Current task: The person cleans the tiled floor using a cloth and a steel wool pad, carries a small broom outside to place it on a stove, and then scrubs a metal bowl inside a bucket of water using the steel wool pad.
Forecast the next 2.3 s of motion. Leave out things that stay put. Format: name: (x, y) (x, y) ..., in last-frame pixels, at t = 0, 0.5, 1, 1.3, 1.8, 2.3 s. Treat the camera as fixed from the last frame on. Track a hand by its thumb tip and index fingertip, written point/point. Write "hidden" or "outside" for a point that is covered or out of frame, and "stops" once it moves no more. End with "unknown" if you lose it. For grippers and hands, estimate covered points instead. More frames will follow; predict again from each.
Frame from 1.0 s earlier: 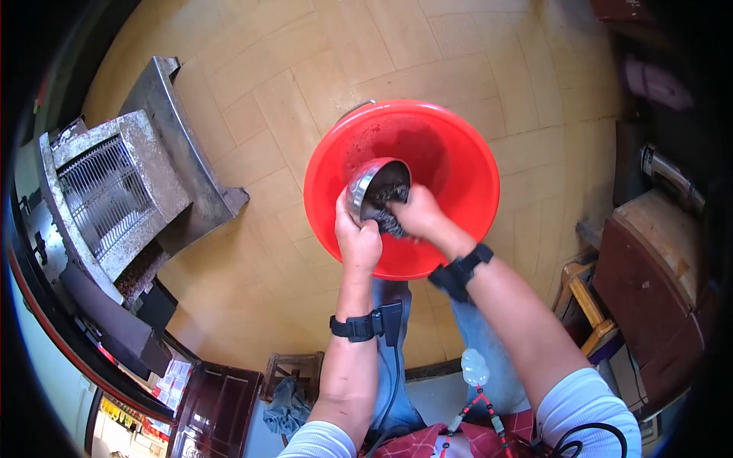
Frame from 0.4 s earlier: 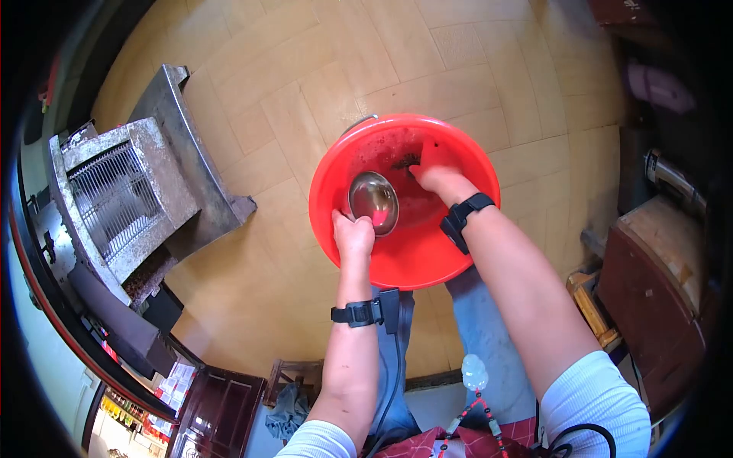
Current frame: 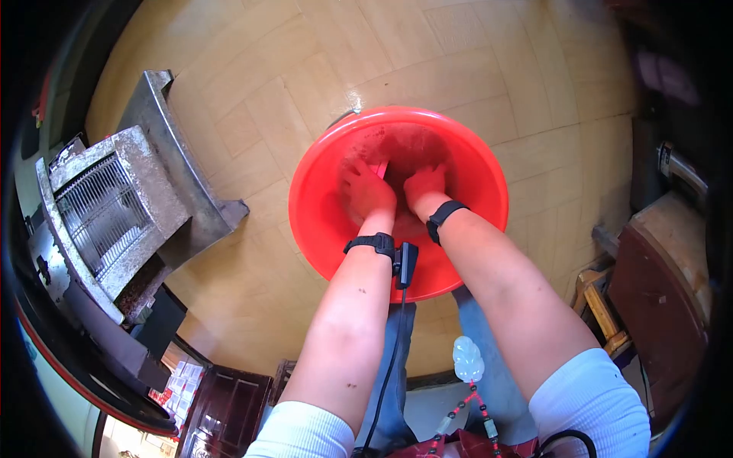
small metal bowl: (365, 183) (363, 205) (362, 233) (371, 227) (378, 225) (383, 230)
steel wool pad: (399, 185) (397, 219) (394, 257) (397, 230) (394, 203) (399, 195)
left hand: (376, 171)/(352, 160) (349, 220)/(324, 197) (356, 261)/(326, 234) (362, 257)/(334, 227) (364, 251)/(339, 209) (367, 254)/(352, 208)
right hand: (409, 186)/(410, 175) (416, 218)/(415, 215) (382, 254)/(382, 233) (387, 230)/(399, 204) (394, 222)/(404, 215) (397, 208)/(408, 195)

